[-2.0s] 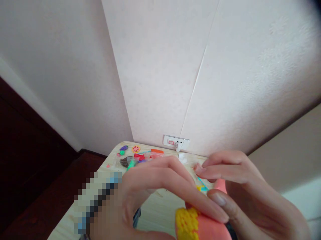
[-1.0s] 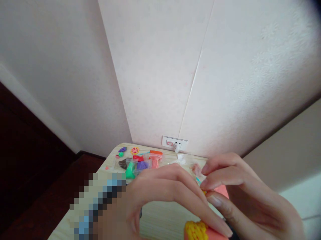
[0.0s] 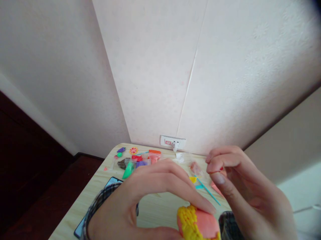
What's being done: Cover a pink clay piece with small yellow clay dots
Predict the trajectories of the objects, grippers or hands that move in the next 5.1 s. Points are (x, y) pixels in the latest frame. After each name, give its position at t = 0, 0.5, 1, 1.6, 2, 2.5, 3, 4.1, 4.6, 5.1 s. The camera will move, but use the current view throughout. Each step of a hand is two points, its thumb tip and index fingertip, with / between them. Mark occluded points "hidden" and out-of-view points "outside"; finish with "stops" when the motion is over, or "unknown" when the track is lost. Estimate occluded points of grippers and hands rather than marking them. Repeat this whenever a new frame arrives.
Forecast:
pink clay piece with yellow dots: (198, 224) (188, 200) (169, 164) (163, 160) (174, 163) (172, 163) (190, 176) (198, 190) (199, 193) (213, 236)
small yellow clay lump: (193, 179) (186, 171) hidden hidden hidden hidden hidden hidden hidden (203, 184)
tiny yellow clay dot: (221, 169) (225, 170) (226, 160) hidden hidden hidden (235, 184) hidden hidden hidden
left hand: (191, 236)/(217, 216) (190, 219)/(202, 193) (171, 168)/(176, 158) (166, 160)/(170, 152) (176, 163)/(181, 156) (175, 166)/(180, 157) (196, 189)/(198, 166) (205, 205)/(211, 184) (208, 209)/(209, 187) outside/(232, 225)
right hand: (207, 169)/(207, 180) (218, 164)/(215, 173) (223, 154)/(214, 161) (213, 145)/(208, 149) (219, 148)/(211, 150) (222, 146)/(218, 154) (227, 174)/(224, 182) (194, 195)/(194, 166) (217, 191)/(195, 159) (199, 177)/(199, 182)

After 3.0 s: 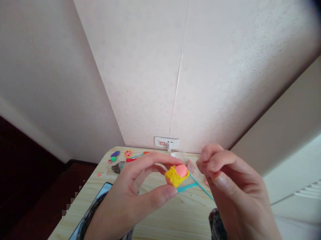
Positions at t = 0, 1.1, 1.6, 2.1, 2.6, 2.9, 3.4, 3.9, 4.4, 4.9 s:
pink clay piece with yellow dots: (177, 175) (184, 187) (185, 190) (195, 230) (193, 230) (195, 231) (193, 220) (197, 228) (196, 226) (182, 208)
small yellow clay lump: hidden hidden hidden (187, 181) (186, 182) (189, 188) (187, 185) hidden hidden hidden
left hand: (182, 186)/(185, 164) (191, 201)/(197, 180) (193, 204)/(195, 184) (198, 236)/(213, 218) outside/(219, 217) outside/(222, 229) outside/(213, 218) outside/(214, 225) unknown
right hand: (209, 169)/(207, 177) (178, 193)/(180, 164) (198, 186)/(182, 158) (184, 175)/(185, 180) (183, 174)/(190, 190) (185, 177)/(190, 195) (189, 179)/(188, 191) (193, 185)/(192, 201) (192, 180)/(194, 193) (216, 149)/(209, 162)

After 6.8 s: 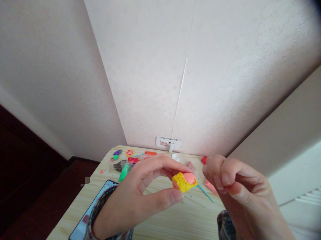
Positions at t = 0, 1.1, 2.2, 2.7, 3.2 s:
pink clay piece with yellow dots: (185, 181) (183, 186) (179, 184) (178, 187) (175, 182)
left hand: (185, 195)/(190, 175) (185, 204)/(191, 178) (189, 204)/(191, 179) (184, 204)/(190, 182) (177, 196)/(181, 172)
right hand: (229, 184)/(219, 190) (192, 186)/(190, 186) (193, 194)/(186, 180) (200, 220)/(179, 186) (185, 196)/(180, 170)

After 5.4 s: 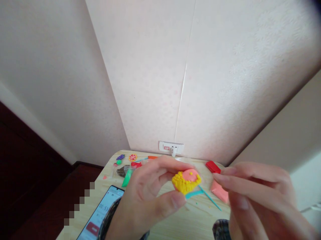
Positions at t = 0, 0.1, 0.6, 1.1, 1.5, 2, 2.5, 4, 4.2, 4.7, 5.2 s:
pink clay piece with yellow dots: (186, 181) (181, 177) (190, 199) (193, 221) (190, 223) (200, 221) (202, 229) (185, 204) (187, 205) (176, 188) (173, 179)
tiny yellow clay dot: (191, 174) (185, 169) (197, 192) (201, 216) (199, 219) (209, 216) (211, 224) (191, 196) (194, 196) (181, 180) (178, 173)
left hand: (190, 196)/(192, 170) (184, 189)/(189, 173) (190, 209)/(205, 210) (190, 237)/(204, 221) outside/(203, 225) outside/(217, 225) outside/(222, 232) (183, 213)/(197, 203) (187, 236)/(193, 196) (182, 216)/(180, 176) (181, 199)/(178, 171)

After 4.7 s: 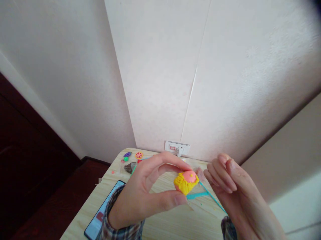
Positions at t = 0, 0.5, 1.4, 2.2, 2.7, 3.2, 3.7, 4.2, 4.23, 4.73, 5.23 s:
pink clay piece with yellow dots: (186, 182) (182, 176) (193, 174) (199, 186) (202, 181) (224, 196) (231, 202) (226, 200) (225, 201) (225, 208) (216, 198)
tiny yellow clay dot: (192, 176) (187, 170) (200, 174) hidden hidden hidden hidden hidden hidden hidden hidden
tiny yellow clay dot: hidden hidden hidden hidden (239, 190) (257, 202) hidden hidden hidden hidden hidden
left hand: (192, 206)/(189, 172) (190, 194)/(187, 168) (190, 178)/(190, 167) (194, 178)/(197, 173) (212, 203)/(202, 170) (235, 216)/(243, 183) (243, 220)/(249, 190) (240, 215)/(242, 192) (240, 215)/(239, 192) (235, 232)/(242, 198) (228, 219)/(226, 187)
right hand: (226, 156)/(222, 175) (208, 167)/(209, 171) (229, 180)/(229, 184) (232, 182)/(230, 188) (230, 182)/(229, 188) (247, 189)/(240, 197) (241, 199)/(242, 207) (229, 198)/(233, 205) (227, 197)/(232, 203) (225, 200)/(221, 184) (215, 184)/(217, 189)

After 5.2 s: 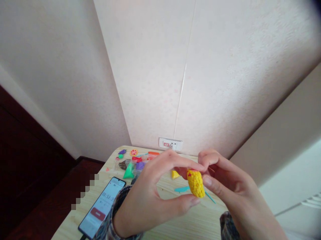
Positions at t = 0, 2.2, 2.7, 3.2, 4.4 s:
pink clay piece with yellow dots: (196, 183) hidden (165, 166) (159, 175) (176, 187)

